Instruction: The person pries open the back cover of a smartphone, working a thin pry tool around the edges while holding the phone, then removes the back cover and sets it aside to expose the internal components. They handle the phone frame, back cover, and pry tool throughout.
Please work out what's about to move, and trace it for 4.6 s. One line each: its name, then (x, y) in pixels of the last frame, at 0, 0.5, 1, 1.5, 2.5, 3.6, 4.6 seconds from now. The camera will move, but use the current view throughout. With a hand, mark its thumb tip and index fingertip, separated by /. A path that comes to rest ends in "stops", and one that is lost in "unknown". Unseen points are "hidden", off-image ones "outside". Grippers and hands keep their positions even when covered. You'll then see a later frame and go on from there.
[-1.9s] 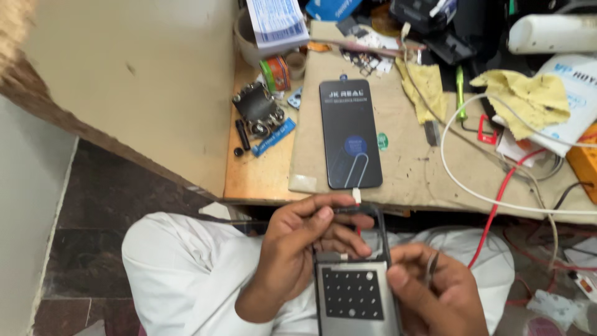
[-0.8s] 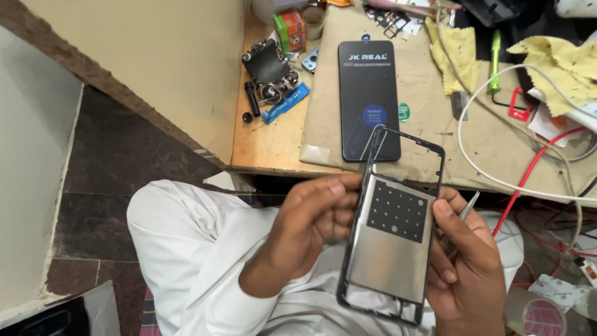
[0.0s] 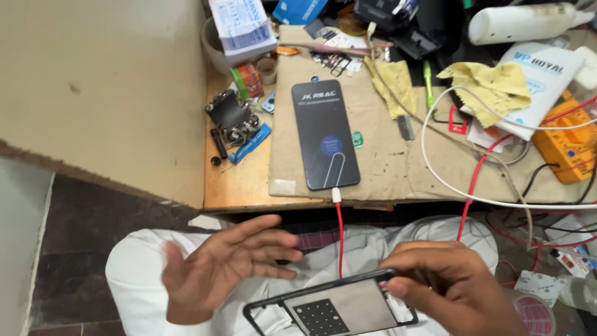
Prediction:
black phone frame with metal plate: (334, 308) (329, 319) (325, 296) (324, 292) (330, 292) (332, 295) (311, 306)
thin metal pry tool: (413, 286) (421, 299) (415, 299) (419, 304) (397, 295) (403, 298) (397, 297)
left hand: (209, 251)/(294, 224) (357, 294)/(362, 279) (357, 287)/(357, 274) (354, 285)/(359, 275) (351, 280)/(350, 284) (360, 282)/(352, 286) (350, 293)/(354, 287)
right hand: (395, 287)/(385, 278) (409, 303)/(400, 276) (395, 287)/(393, 268) (399, 298)/(396, 273) (375, 289)/(372, 275) (383, 295)/(385, 283) (379, 307)/(375, 286)

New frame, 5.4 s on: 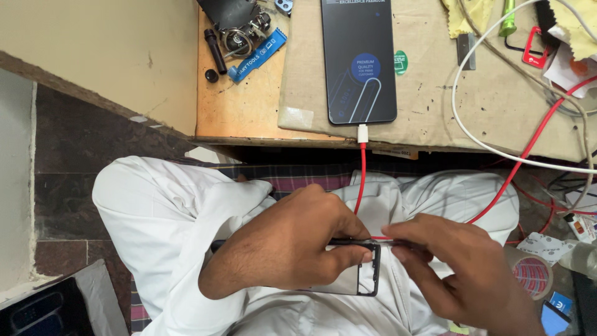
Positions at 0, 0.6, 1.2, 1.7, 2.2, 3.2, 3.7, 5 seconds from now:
black phone frame with metal plate: (312, 269) (303, 274) (297, 258) (319, 253) (356, 230) (376, 258) (376, 268) (382, 247)
thin metal pry tool: (406, 245) (393, 251) (406, 246) hidden hidden hidden hidden hidden
left hand: (365, 263)/(368, 251) (358, 270)/(358, 256) (356, 251)/(356, 237) (359, 221)/(354, 220) (339, 166)/(343, 171) (389, 213)/(389, 168) (371, 202)/(376, 204) (306, 194)/(319, 195)
right hand: (397, 251)/(390, 231) (387, 261)/(383, 246) (391, 260)/(395, 242) (417, 227)/(408, 219) (426, 228)/(422, 213) (415, 251)/(418, 254) (415, 263)/(406, 256) (494, 230)/(445, 240)

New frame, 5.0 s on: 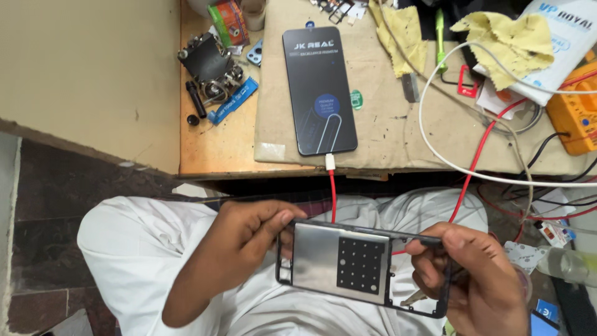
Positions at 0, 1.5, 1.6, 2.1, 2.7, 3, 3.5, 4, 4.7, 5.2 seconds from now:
black phone frame with metal plate: (362, 266) (389, 69) (388, 71) (395, 62) stops
yellow cleaning cloth: (506, 44) (458, 30) (456, 29) (489, 38) stops
left hand: (286, 221)/(300, 220) (371, 43)/(344, 55) (364, 39)/(337, 45) (288, 82)/(286, 83) (286, 102)/(287, 101) (288, 101)/(289, 100) (298, 88)/(297, 88) (302, 87)/(299, 86) (300, 89)/(298, 88) (298, 91)/(297, 90)
right hand: (459, 240)/(419, 254) (440, 39)/(463, 1) (437, 41)/(464, 1) outside outside outside outside (411, 9)/outside outside (442, 3)/outside

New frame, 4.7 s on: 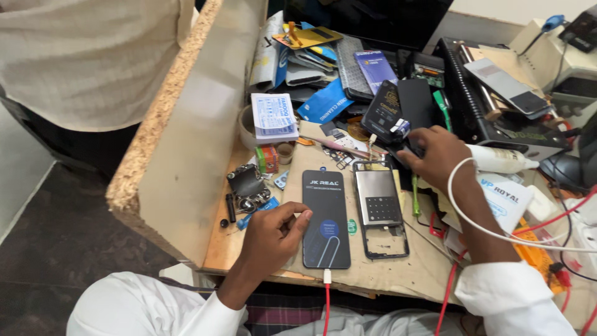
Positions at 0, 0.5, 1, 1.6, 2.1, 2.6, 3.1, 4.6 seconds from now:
yellow cleaning cloth: (438, 198) (438, 198) (441, 191) (564, 208) (567, 218) stops
white VP ROYAL packet: (499, 201) (499, 201) (499, 201) (491, 218) (596, 159) (396, 63) (385, 63) (378, 72)
gold-backed display with flex cable: (307, 37) (307, 37) (307, 37) (307, 37) (307, 37) (307, 37) (307, 37) (369, 39)
small black plastic tray: (405, 151) (410, 152) (422, 155) stops
right hand: (400, 156)/(413, 141) (418, 167)/(423, 153) (436, 210)/(441, 176) (459, 241)/(477, 200) outside (395, 95)/(401, 84) (352, 100)/(376, 65) (385, 33)/(382, 24)

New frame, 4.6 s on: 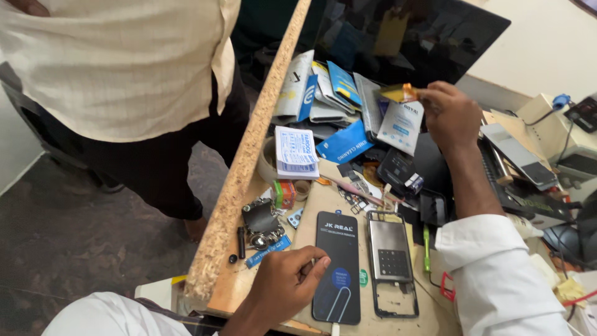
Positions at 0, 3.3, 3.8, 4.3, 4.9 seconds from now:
phone back cover: hidden outside outside outside (329, 316)
gold-backed display with flex cable: (396, 93) hidden hidden (415, 127) (415, 127)
right hand: (413, 91)/(412, 83) outside unknown

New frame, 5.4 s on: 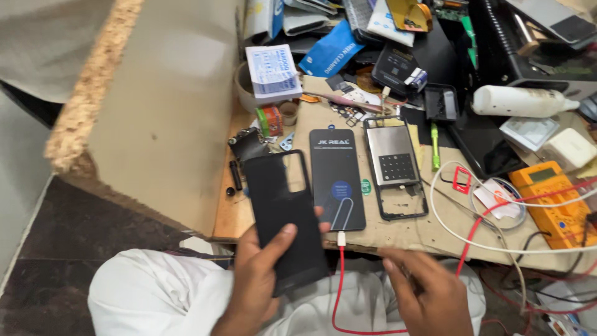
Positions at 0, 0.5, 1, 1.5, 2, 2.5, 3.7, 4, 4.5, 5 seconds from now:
black phone frame with metal plate: (395, 168) (394, 167) (402, 162) (401, 152) stops
smartphone with JK REAL screen film: (338, 179) (338, 179) (338, 179) (338, 179) (339, 169) (365, 171) (315, 180) stops
phone back cover: (285, 222) (269, 226) (269, 226) (269, 227) (265, 238) (280, 270) (275, 260) (275, 258) (308, 240) (302, 282)
light blue camera lens cover: (287, 142) (287, 142) (287, 142) (287, 142) (287, 142) (287, 142) (322, 130) (333, 127) (334, 193) (302, 144)
left hand: (291, 226)/(307, 212) (276, 231)/(292, 218) (274, 227)/(289, 216) (274, 228)/(288, 218) (268, 241)/(284, 233) (276, 275)/(289, 268) (273, 267)/(285, 260) (271, 264)/(283, 250) (283, 269)/(297, 220) (289, 300)/(302, 273)
right hand: (390, 268)/(388, 254) (380, 224)/(395, 211) (397, 213)/(407, 204) (319, 206)/(355, 182) (328, 197)/(350, 183) (380, 187)/(388, 162) (295, 136)/(283, 115) (323, 137)/(321, 122) (356, 190)/(357, 183) (314, 140)/(320, 139)

